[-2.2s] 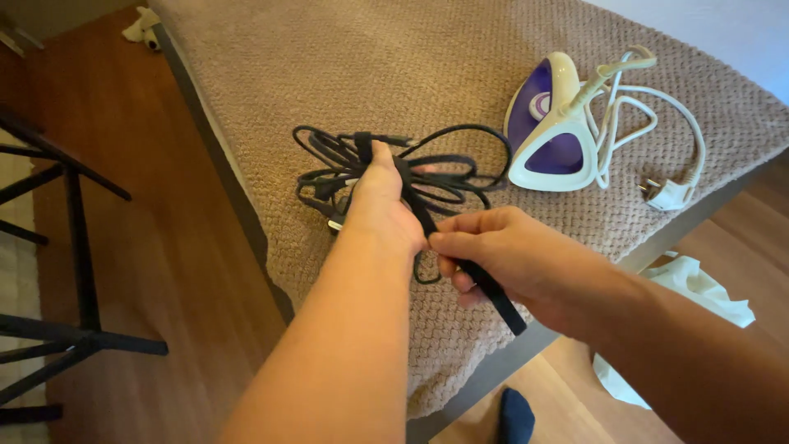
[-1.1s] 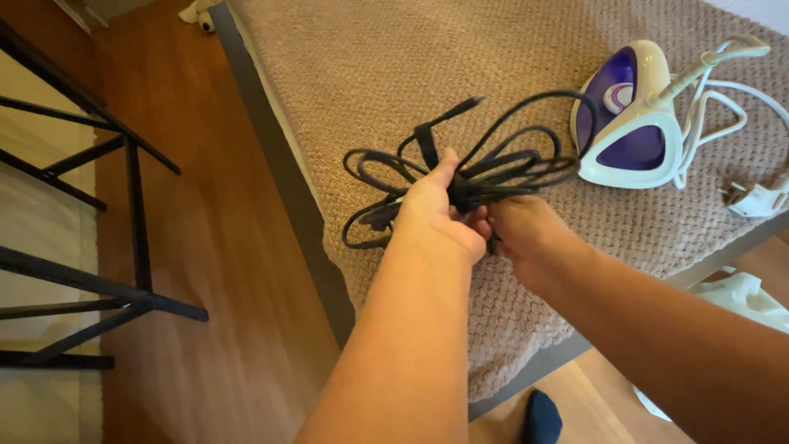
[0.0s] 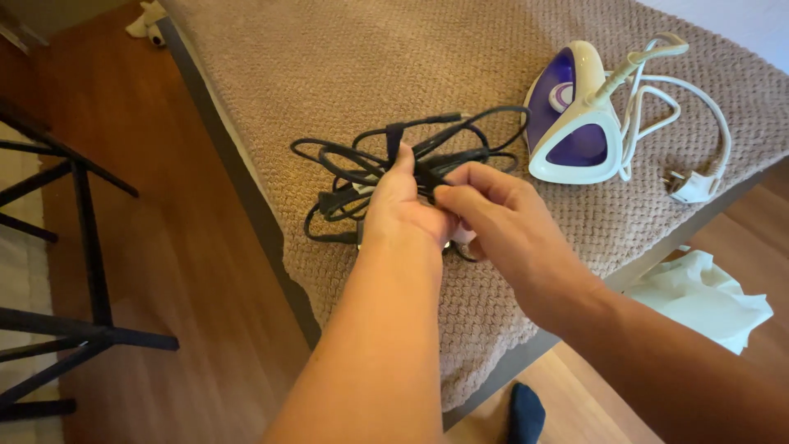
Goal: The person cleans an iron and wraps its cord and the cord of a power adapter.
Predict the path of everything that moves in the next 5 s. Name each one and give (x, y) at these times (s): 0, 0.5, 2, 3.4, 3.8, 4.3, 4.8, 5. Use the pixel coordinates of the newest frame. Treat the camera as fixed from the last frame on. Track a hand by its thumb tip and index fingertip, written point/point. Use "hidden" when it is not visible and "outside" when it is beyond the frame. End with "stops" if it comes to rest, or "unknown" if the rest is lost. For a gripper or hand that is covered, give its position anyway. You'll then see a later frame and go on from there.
black power adapter with coiled cord: (413, 180) (418, 186) (428, 208) (396, 182) (428, 175) (439, 182) (419, 191) (420, 192)
left hand: (403, 145)/(435, 148) (408, 146)/(429, 152) (417, 161)/(426, 172) (401, 154)/(446, 155) (405, 144)/(458, 162) (431, 150)/(437, 160) (416, 169)/(413, 176) (414, 166)/(415, 172)
right hand: (443, 188)/(436, 201) (451, 176)/(462, 215) (434, 166)/(430, 188) (445, 145)/(432, 159) (445, 211)/(434, 212) (457, 243)/(449, 230) (497, 105)/(475, 122) (476, 149)/(459, 157)

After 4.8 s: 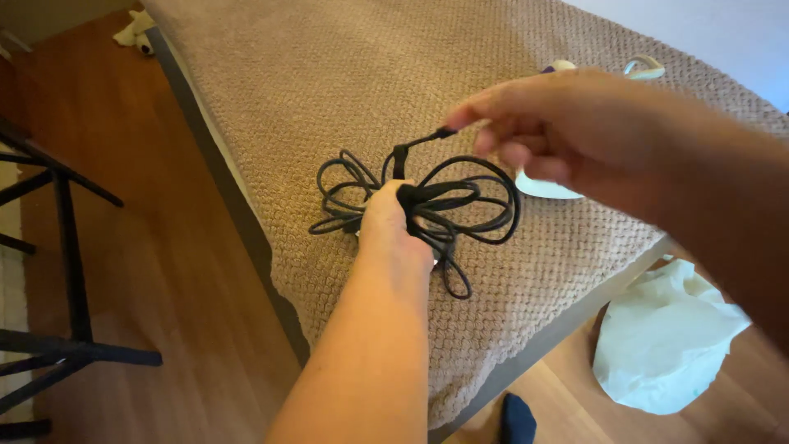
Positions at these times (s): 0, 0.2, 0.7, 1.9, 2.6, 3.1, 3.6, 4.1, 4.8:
black power adapter with coiled cord: (413, 202) (414, 203) (405, 207) (410, 221) (419, 217) (417, 216) (421, 217) (435, 221) (417, 205)
left hand: (410, 180)/(407, 187) (408, 177)/(408, 183) (402, 169)/(404, 181) (404, 191)/(404, 203) (411, 186)/(423, 195) (408, 180)/(419, 193) (414, 182)/(423, 179) (423, 205)/(444, 193) (429, 203)/(426, 201)
right hand: (487, 123)/(466, 138) (467, 164)/(451, 170) (433, 192)/(439, 208) (442, 187)/(446, 184) (455, 168)/(444, 164) (433, 182)/(428, 146) (438, 178)/(452, 150) (451, 204)/(453, 182) (458, 214)/(450, 201)

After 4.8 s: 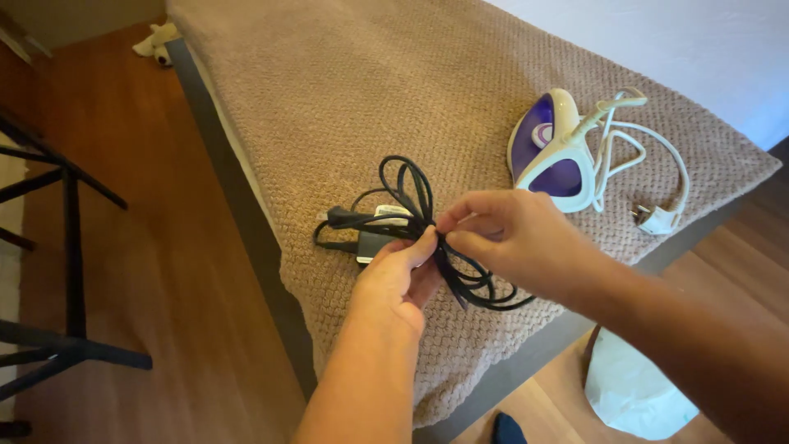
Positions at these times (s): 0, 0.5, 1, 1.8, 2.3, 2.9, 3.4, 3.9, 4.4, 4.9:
black power adapter with coiled cord: (417, 234) (400, 236) (391, 243) (383, 278) (420, 274) (597, 216) outside outside outside outside
left hand: (427, 233)/(424, 230) (416, 230)/(415, 231) (411, 223)/(412, 235) (363, 284)/(370, 283) (411, 245)/(427, 250) (607, 172)/(622, 186) outside outside outside outside
right hand: (457, 246)/(450, 233) (459, 271)/(426, 238) (434, 295)/(433, 251) (421, 279)/(417, 229) (451, 280)/(457, 245) (659, 232)/(644, 204) outside unknown

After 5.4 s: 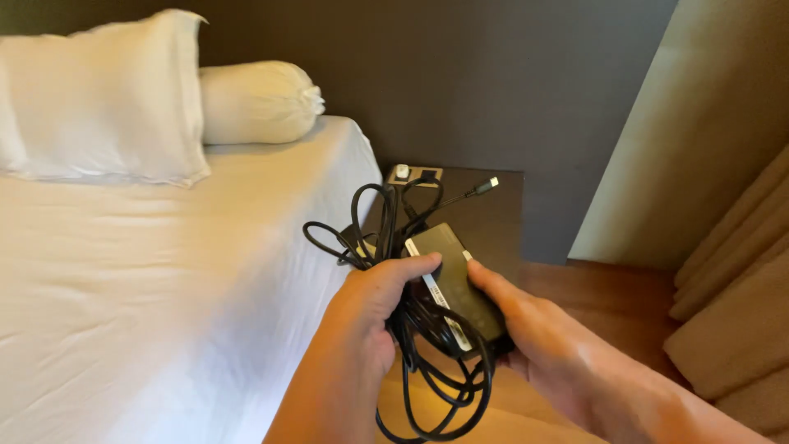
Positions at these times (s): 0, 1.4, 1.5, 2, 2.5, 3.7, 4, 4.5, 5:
black power adapter with coiled cord: (425, 294) (404, 164) (402, 172) (403, 191) (404, 194) (401, 193) (401, 193) (401, 193) hidden
left hand: (429, 258)/(423, 260) (402, 196)/(390, 192) (394, 201)/(385, 193) (407, 203)/(390, 202) (406, 205)/(393, 201) (394, 225)/(388, 224) (393, 220)/(387, 219) (398, 208)/(395, 211) (365, 240)/(355, 243)
right hand: (477, 265)/(446, 310) (423, 194)/(423, 197) (418, 199)/(417, 203) (420, 214)/(417, 216) (421, 213)/(419, 217) (426, 226)/(427, 226) (429, 215)/(427, 221) (402, 210)/(401, 215) (364, 245)/(364, 255)

